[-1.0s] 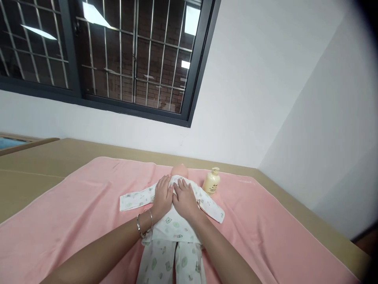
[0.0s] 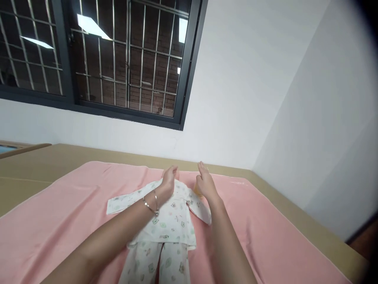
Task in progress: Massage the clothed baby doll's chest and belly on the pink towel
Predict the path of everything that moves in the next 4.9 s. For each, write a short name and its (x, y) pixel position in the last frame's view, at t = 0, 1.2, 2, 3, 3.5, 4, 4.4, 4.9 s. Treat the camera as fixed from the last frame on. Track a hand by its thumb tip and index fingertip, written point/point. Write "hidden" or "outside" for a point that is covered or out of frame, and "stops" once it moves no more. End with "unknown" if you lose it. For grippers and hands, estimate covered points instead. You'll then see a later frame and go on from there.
left hand: (174, 167)/(179, 167) (166, 174)/(177, 176) (170, 189)/(183, 189) (130, 165)/(150, 156) unknown
right hand: (199, 176)/(197, 163) (185, 174)/(185, 167) (174, 184)/(176, 164) unknown

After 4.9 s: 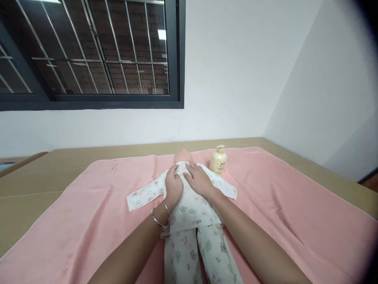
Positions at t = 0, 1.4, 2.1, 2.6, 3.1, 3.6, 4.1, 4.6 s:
left hand: (177, 174)/(179, 165) (181, 173)/(181, 169) (183, 175)/(183, 172) (181, 175)/(180, 168) (185, 179)/(184, 170) (180, 175)/(178, 168) (182, 176)/(179, 170) (180, 174)/(179, 172)
right hand: (184, 174)/(184, 166) (188, 173)/(188, 171) (189, 173)/(189, 166) (187, 178)/(184, 177) (190, 172)/(189, 168) (186, 175)/(186, 169) (187, 174)/(188, 165) (188, 180)/(190, 183)

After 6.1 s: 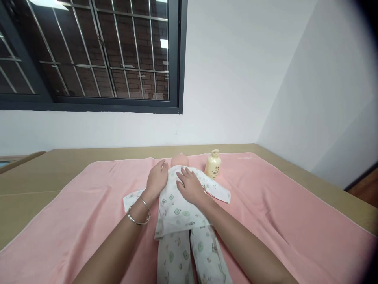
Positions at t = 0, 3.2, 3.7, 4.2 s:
baby doll in white patterned pajamas: (181, 209) (172, 202) stops
left hand: (166, 163)/(167, 160) (189, 172)/(206, 178) (165, 161)/(180, 160) (183, 165)/(196, 163)
right hand: (179, 179)/(178, 171) (182, 188)/(181, 157) (151, 237)/(153, 187) (183, 178)/(180, 159)

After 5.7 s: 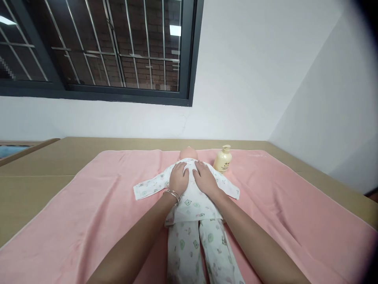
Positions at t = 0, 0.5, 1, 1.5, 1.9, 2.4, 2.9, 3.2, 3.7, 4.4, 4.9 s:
left hand: (186, 168)/(188, 163) (189, 170)/(187, 163) (189, 171)/(189, 166) (187, 169)/(187, 164) (189, 170)/(187, 163) (191, 173)/(191, 165) (191, 171)/(189, 165) (186, 169)/(187, 169) (185, 168)/(184, 164) (186, 172)/(185, 173) (189, 173)/(187, 174)
right hand: (194, 170)/(193, 162) (195, 170)/(195, 163) (194, 171)/(193, 164) (194, 173)/(193, 174) (194, 170)/(194, 163) (196, 173)/(195, 164) (195, 170)/(193, 163) (192, 174)/(193, 166) (192, 172)/(192, 163) (193, 174)/(194, 168) (193, 171)/(193, 163)

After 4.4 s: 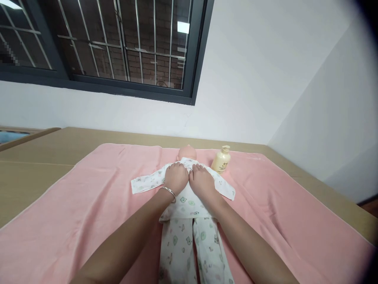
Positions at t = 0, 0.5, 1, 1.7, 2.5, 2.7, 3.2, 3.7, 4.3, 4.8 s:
left hand: (184, 169)/(183, 170) (187, 170)/(186, 171) (185, 168)/(183, 163) (188, 171)/(184, 163) (191, 174)/(189, 165) (188, 171)/(185, 163) (184, 168)/(184, 161) (180, 167)/(182, 161) (184, 164)/(185, 161) (211, 145)/(212, 150)
right hand: (191, 171)/(192, 165) (191, 168)/(192, 160) (189, 171)/(191, 163) (191, 168)/(192, 160) (195, 166)/(194, 160) (193, 169)/(194, 162) (192, 167)/(192, 160) (190, 170)/(190, 161) (198, 161)/(192, 159) (245, 143)/(237, 150)

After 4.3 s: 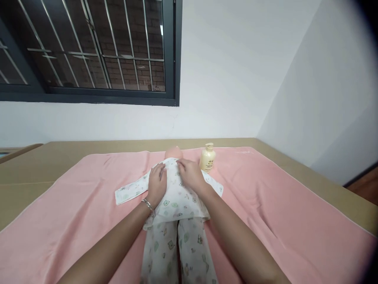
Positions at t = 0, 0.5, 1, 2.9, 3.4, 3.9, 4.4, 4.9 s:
left hand: (166, 169)/(168, 165) (192, 146)/(193, 151) (191, 143)/(196, 142) (144, 158)/(168, 151) unknown
right hand: (179, 164)/(175, 162) (224, 141)/(217, 148) (219, 144)/(215, 142) (108, 248)/(101, 202) (147, 195)/(144, 166) (153, 183)/(148, 165) (168, 174)/(168, 166) (170, 177)/(174, 166)

